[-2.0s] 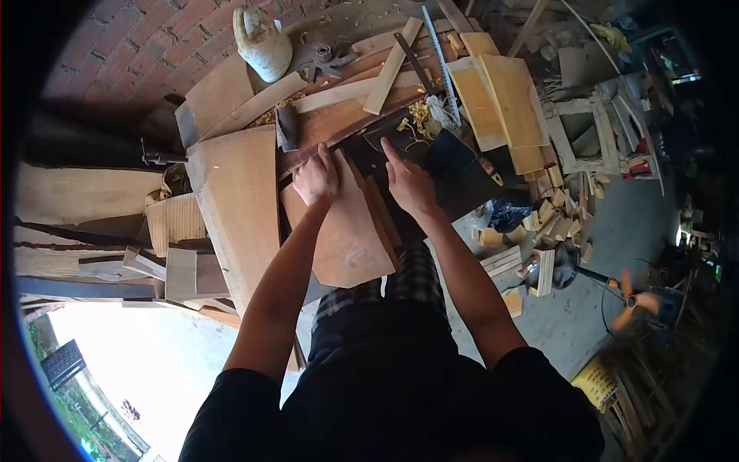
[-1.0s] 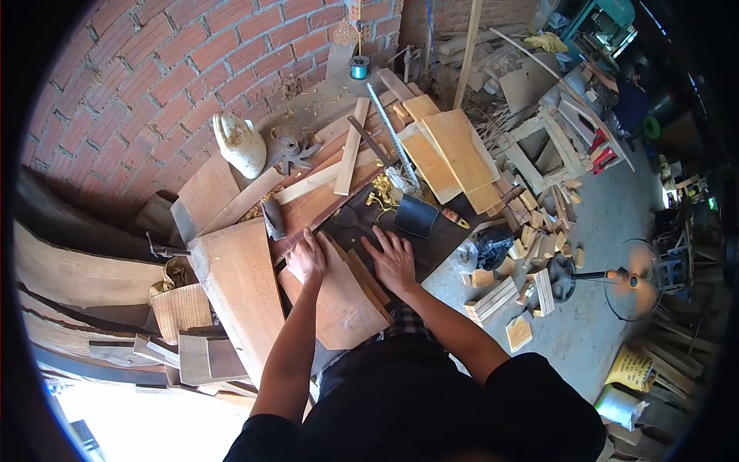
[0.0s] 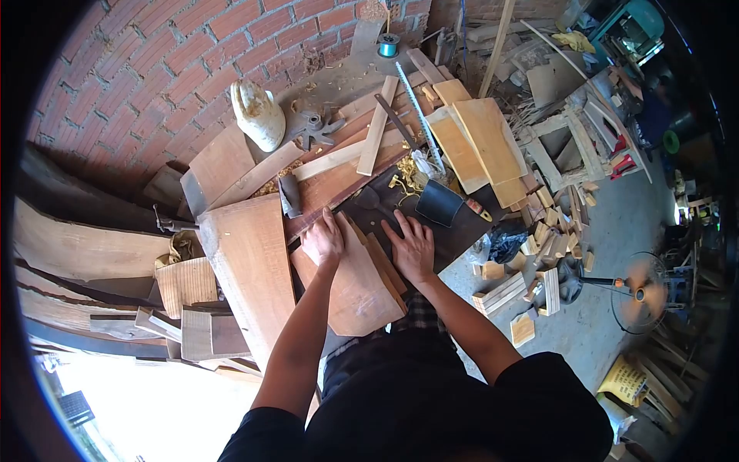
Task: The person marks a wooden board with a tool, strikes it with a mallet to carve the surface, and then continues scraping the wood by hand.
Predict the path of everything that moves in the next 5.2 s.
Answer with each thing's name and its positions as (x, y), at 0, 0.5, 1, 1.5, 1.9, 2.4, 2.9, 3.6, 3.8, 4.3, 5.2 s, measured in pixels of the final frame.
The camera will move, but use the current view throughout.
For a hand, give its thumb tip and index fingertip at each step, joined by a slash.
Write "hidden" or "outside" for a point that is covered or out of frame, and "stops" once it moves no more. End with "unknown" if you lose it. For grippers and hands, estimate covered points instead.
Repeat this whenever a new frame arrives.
left hand: (326, 207)/(325, 226) (328, 206)/(325, 224) (327, 209)/(326, 227) (325, 209)/(325, 226) (324, 209)/(326, 227) (323, 209)/(325, 226) (348, 193)/(336, 180) (216, 379)/(198, 361) (271, 441)/(277, 450) (275, 441)/(272, 444) (341, 213)/(338, 211)
right hand: (397, 241)/(386, 222) (397, 241)/(386, 221) (396, 241)/(385, 221) (396, 240)/(385, 221) (397, 240)/(387, 221) (397, 240)/(388, 222) (387, 227)/(375, 204) (523, 340)/(520, 337) (522, 369)/(520, 368) (502, 364)/(501, 358) (394, 223)/(389, 205)

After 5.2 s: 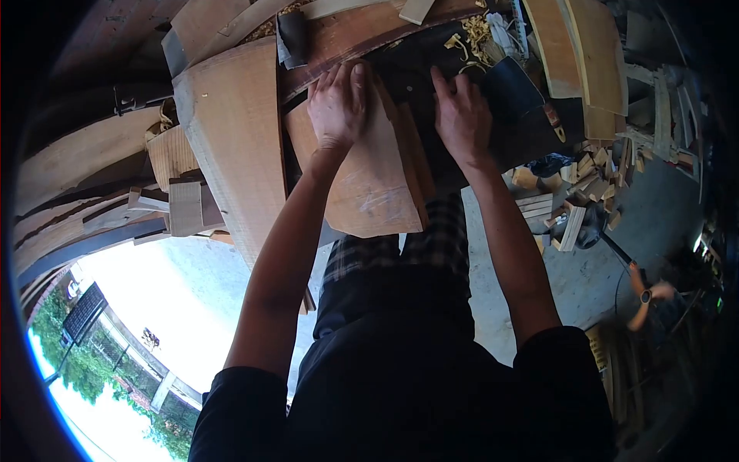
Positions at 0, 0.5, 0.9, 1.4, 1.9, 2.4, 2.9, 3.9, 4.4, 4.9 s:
wide-bladed chisel with long dark handle: (445, 87) (399, 101) (388, 87) (394, 95) (397, 102) (387, 85) (401, 101) (434, 90) (432, 89) (384, 104)
left hand: (363, 69)/(361, 64) (345, 58)/(342, 71) (345, 60)/(346, 78) (344, 61)/(345, 81) (334, 61)/(339, 75) (333, 64)/(338, 78) (332, 63)/(337, 77) (368, 64)/(356, 74) (348, 60)/(348, 70) (339, 61)/(341, 73)
right hand: (441, 97)/(439, 71) (410, 130)/(405, 100) (403, 116)/(394, 83) (410, 127)/(401, 91) (407, 131)/(400, 96) (405, 117)/(395, 84) (416, 131)/(408, 98) (441, 116)/(437, 84) (442, 114)/(438, 84) (403, 144)/(389, 108)

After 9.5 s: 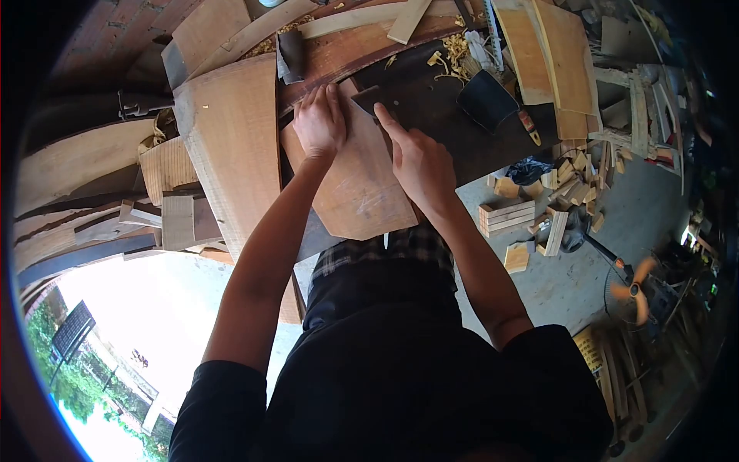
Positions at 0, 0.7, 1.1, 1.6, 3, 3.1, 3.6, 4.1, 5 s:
wide-bladed chisel with long dark handle: (376, 109) (365, 95) (363, 91) (374, 106) (388, 127) (391, 134) (388, 131) (388, 131) (378, 114)
right hand: (395, 141)/(379, 108) (386, 125)/(370, 94) (385, 122)/(368, 88) (391, 130)/(378, 100) (406, 163)/(393, 126) (406, 168)/(394, 133) (403, 164)/(391, 130) (402, 162)/(389, 128) (394, 147)/(381, 113)

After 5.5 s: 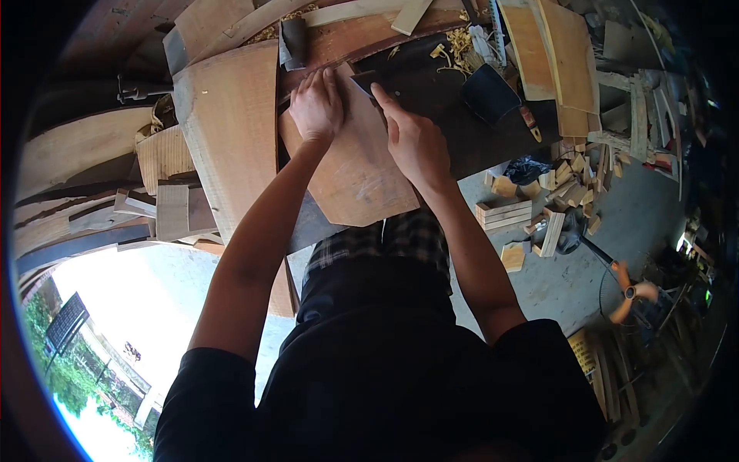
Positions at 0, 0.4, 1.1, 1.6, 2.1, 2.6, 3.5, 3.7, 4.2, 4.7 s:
wide-bladed chisel with long dark handle: (373, 89) (384, 104) (388, 114) (392, 119) (395, 127) (397, 136) (386, 134) (380, 121) (426, 103) (427, 90)
left hand: (327, 69)/(328, 75) (327, 67)/(326, 73) (344, 101)/(327, 74) (340, 101)/(326, 75) (337, 100)/(325, 75) (336, 99)/(324, 73) (329, 99)/(315, 73) (327, 98)/(312, 72) (346, 92)/(310, 71) (354, 92)/(311, 70)
right hand: (392, 127)/(381, 94) (402, 128)/(392, 99) (406, 144)/(392, 116) (411, 149)/(396, 119) (412, 163)/(399, 129) (412, 164)/(398, 131) (407, 165)/(387, 132) (405, 155)/(383, 122) (435, 125)/(426, 97) (443, 119)/(429, 84)

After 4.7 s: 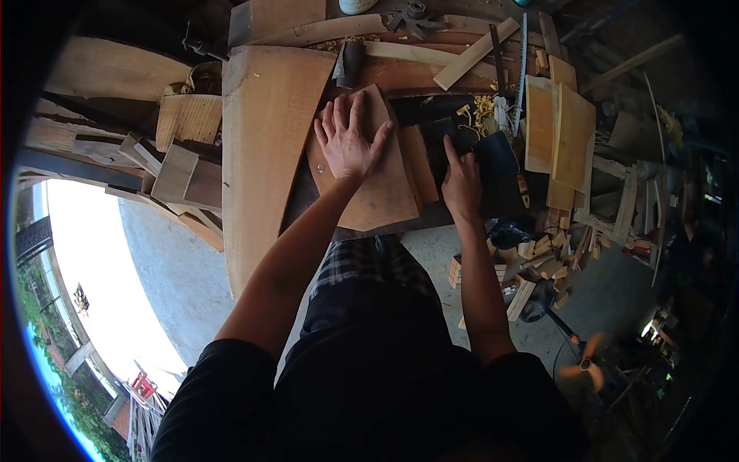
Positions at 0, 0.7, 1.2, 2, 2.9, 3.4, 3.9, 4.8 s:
reddish wooden board with angled corners: (364, 165) (363, 167) (370, 169) (421, 178) (416, 201) (427, 206) (423, 206) (387, 174)
wide-bladed chisel with long dark handle: (446, 141) (451, 140) (451, 141) (479, 187) (443, 273) (448, 260) (444, 231) (461, 238)
left hand: (389, 124)/(360, 93) (381, 112)/(361, 85) (381, 128)/(380, 118) (412, 177)/(392, 149) (423, 232)/(412, 174) (424, 241)/(417, 187) (418, 238)/(416, 206) (411, 110)/(395, 102)
right hand: (452, 169)/(449, 136) (454, 171)/(452, 135) (455, 168)/(454, 135) (482, 178)/(490, 149) (436, 266)/(449, 220) (443, 241)/(456, 196) (440, 201)/(441, 160) (446, 226)/(462, 193)

